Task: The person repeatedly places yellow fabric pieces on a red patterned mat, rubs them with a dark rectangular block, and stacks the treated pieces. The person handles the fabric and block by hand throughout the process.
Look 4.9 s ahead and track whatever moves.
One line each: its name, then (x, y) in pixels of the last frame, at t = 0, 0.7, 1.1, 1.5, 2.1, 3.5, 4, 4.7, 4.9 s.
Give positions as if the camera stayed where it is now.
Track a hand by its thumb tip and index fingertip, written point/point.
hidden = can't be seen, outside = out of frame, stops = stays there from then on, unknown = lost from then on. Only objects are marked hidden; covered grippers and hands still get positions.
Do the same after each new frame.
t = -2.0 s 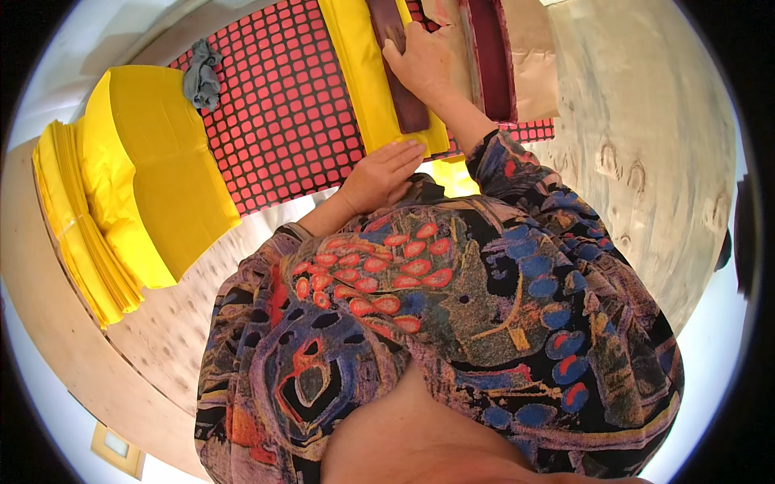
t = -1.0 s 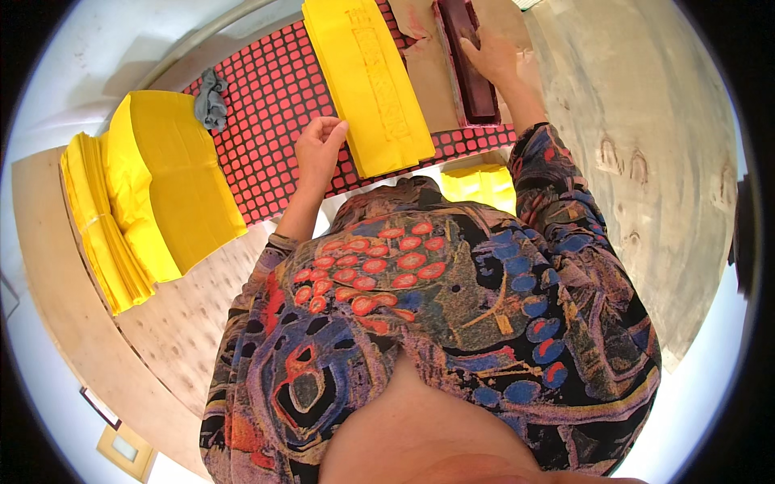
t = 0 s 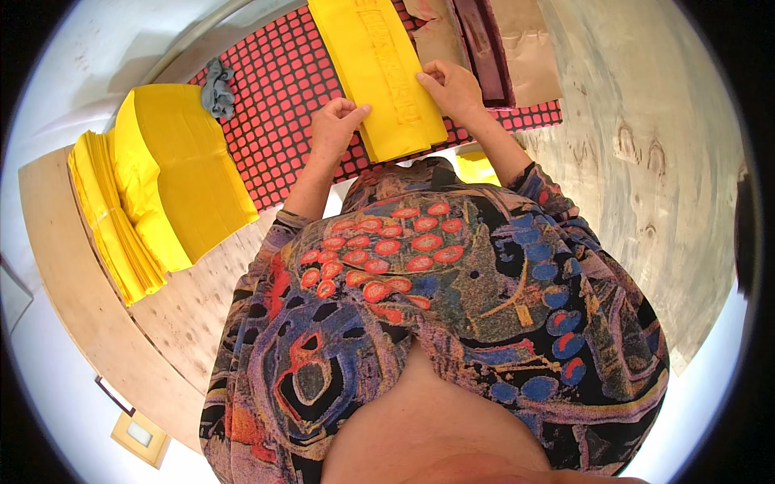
dark red rectangular stamp block: (481, 39) (481, 39) (481, 39) (481, 39) (481, 39) (481, 39) (459, 11) (456, 17) (452, 22)
folded yellow fabric piece: (380, 70) (385, 68) (381, 70) (371, 67) (294, 101) (250, 89) stops
left hand: (367, 106)/(360, 113) (370, 103)/(373, 110) (368, 98)/(384, 96) (370, 100)/(383, 95) (303, 135)/(305, 125) (292, 132)/(292, 132) (304, 128)/(303, 126) stops
right hand: (419, 76)/(426, 74) (419, 75)/(428, 83) (416, 69)/(410, 78) (406, 23)/(390, 29) (315, 59)/(311, 61) (513, 10)/(525, 10) (468, 0)/outside (466, 9)/(485, 8) (459, 7)/(478, 8)

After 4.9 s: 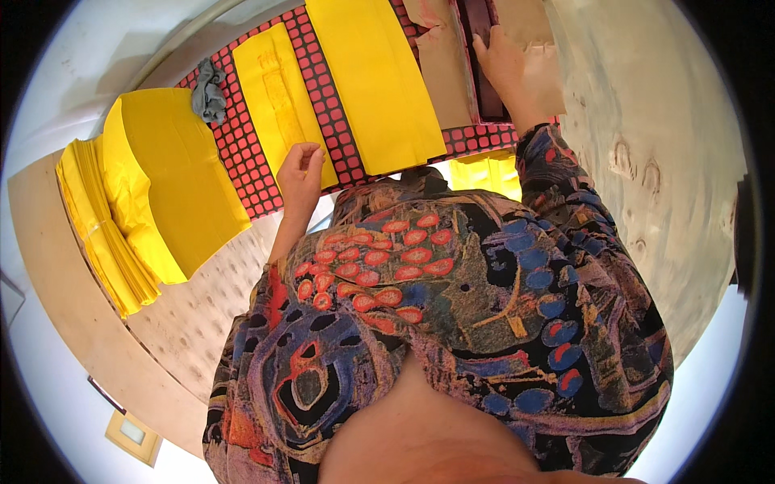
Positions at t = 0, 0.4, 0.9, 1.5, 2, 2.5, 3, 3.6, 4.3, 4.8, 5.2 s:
dark red rectangular stamp block: (486, 54) (486, 39) (387, 51) (391, 44) (390, 49) (381, 53) (383, 55) (389, 57) (477, 46) (491, 42) (480, 44)
left hand: (319, 152)/(318, 149) (358, 133)/(356, 122) (379, 144)/(383, 125) (395, 144)/(399, 127) (395, 150)/(399, 133) (411, 170)/(418, 150) (412, 176)/(421, 155) (417, 182)/(424, 161) (398, 164)/(394, 151) (363, 132)/(361, 132) (360, 127)/(357, 128)
right hand: (473, 36)/(492, 38) (484, 25)/(502, 26) (393, 36)/(412, 27) (393, 27)/(412, 21) (389, 28)/(409, 20) (390, 28)/(410, 24) (392, 34)/(411, 27) (400, 42)/(418, 33) outside (486, 29)/(502, 25) (469, 31)/(485, 25)

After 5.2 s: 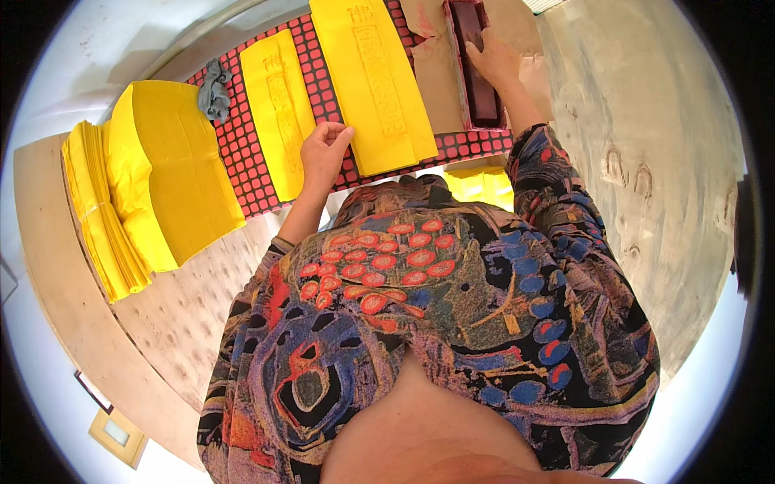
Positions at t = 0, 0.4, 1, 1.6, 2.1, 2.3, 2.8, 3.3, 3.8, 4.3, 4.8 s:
folded yellow fabric piece: (374, 79) (375, 84) (375, 84) (367, 83) (354, 84) (330, 87) (283, 123) (299, 113) (305, 111) (311, 117) (318, 117)
left hand: (349, 130)/(346, 131) (350, 127)/(346, 131) (353, 131)/(350, 133) (341, 118)/(361, 123) (368, 138)/(377, 131) (353, 147)/(358, 140) (308, 170)/(313, 164) (316, 157)/(322, 151) (321, 158)/(328, 153) (326, 180)/(330, 179) (323, 179)/(326, 178)
right hand: (466, 43)/(484, 38) (416, 86)/(424, 83) (413, 93)/(422, 98) (419, 88)/(411, 97) (411, 42)/(394, 50) (382, 33)/(367, 38) (319, 65)/(315, 69) (339, 58)/(333, 61) (350, 59)/(345, 64) (355, 54)/(351, 57) (358, 55)/(356, 56)

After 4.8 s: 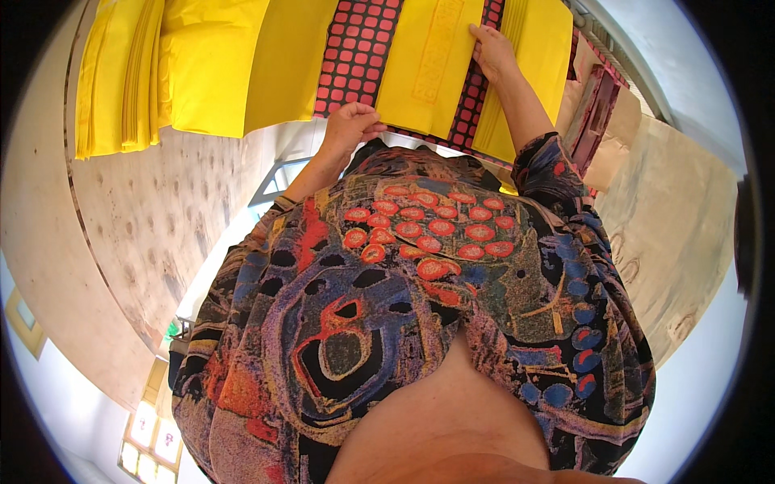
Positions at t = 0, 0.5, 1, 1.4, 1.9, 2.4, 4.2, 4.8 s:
dark red rectangular stamp block: (595, 120) (595, 120) (595, 120) (605, 124) (579, 105) (572, 95) (533, 64) (528, 70)
folded yellow fabric piece: (430, 52) (434, 50) (428, 36) stops
left hand: (375, 112)/(377, 113) (373, 113)/(371, 114) (385, 105)/(383, 104) (397, 103)/(395, 103) (424, 109)/(423, 103) (435, 99)/(439, 85) (464, 134)/(480, 116) (461, 161)/(478, 149)
right hand: (471, 25)/(465, 25) (471, 29)/(467, 34) (491, 56)/(498, 59) (597, 121)/(602, 123) (569, 89)/(581, 99) (562, 78)/(574, 87) (526, 46)/(543, 50) (525, 45)/(540, 49)

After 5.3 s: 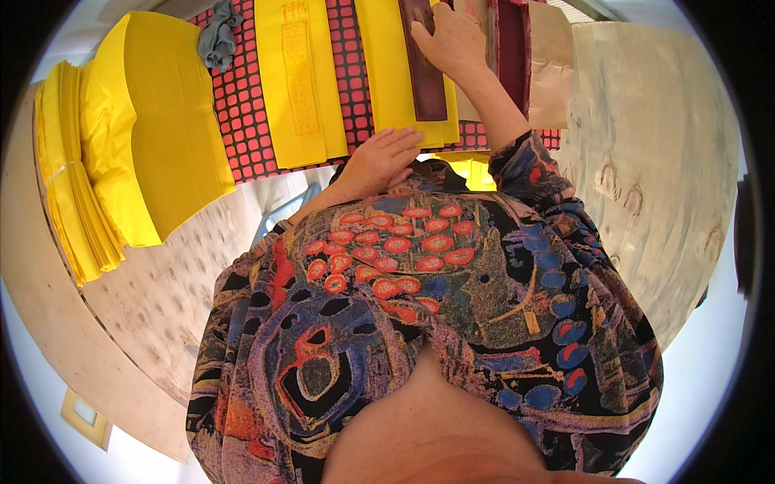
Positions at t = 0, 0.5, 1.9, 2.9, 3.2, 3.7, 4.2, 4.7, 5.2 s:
dark red rectangular stamp block: (424, 48) (425, 51) (522, 60) (515, 58) stops
folded yellow fabric piece: (397, 60) (397, 60) (397, 60) (397, 60) (410, 70) (401, 52) (401, 55) (394, 46) (372, 44)
left hand: (406, 169)/(417, 149) (410, 175)/(420, 157) (360, 128)/(360, 123) (354, 112)/(351, 111) (359, 112)/(355, 111) (360, 112)/(358, 113) (346, 105)/(355, 113) (372, 111)/(385, 105) (368, 117)/(374, 107)
right hand: (420, 24)/(442, 19) (421, 29)/(443, 23) (515, 39)/(528, 37) (450, 72)/(460, 68) (436, 90)/(440, 92) (429, 94)/(433, 100) (435, 89)/(426, 96) (432, 85)/(421, 94) (425, 25)/(407, 24)

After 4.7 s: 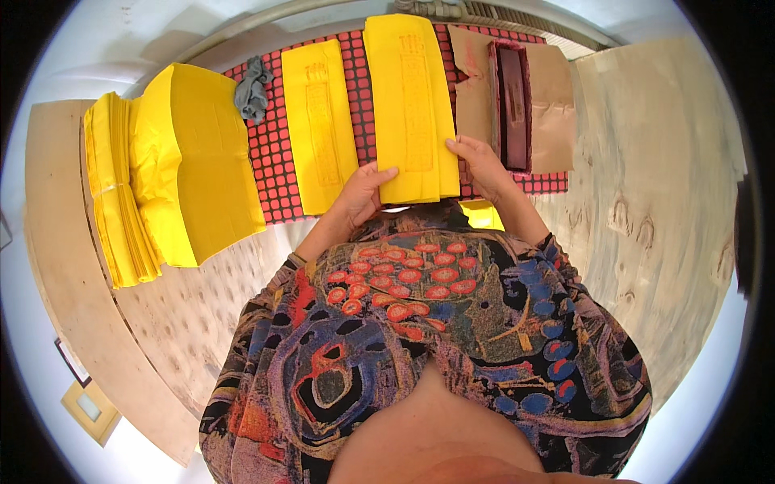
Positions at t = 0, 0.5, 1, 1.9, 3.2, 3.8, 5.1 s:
dark red rectangular stamp block: (513, 104) (513, 104) (513, 104) (513, 104) (515, 110) (511, 111) (432, 90)
folded yellow fabric piece: (406, 109) (391, 106) (227, 121) (145, 175) stops
left hand: (394, 166)/(407, 160) (390, 173)/(396, 163) (239, 205)/(241, 190) (197, 251)/(182, 249) (365, 186)/(364, 178) (384, 170)/(387, 156) (405, 180)/(410, 161)
right hand: (448, 139)/(439, 148) (438, 81)/(423, 80) (274, 65)/(261, 70) (308, 119)/(306, 128) (514, 97)/(530, 98) (503, 97)/(519, 99) (429, 74)/(450, 70)

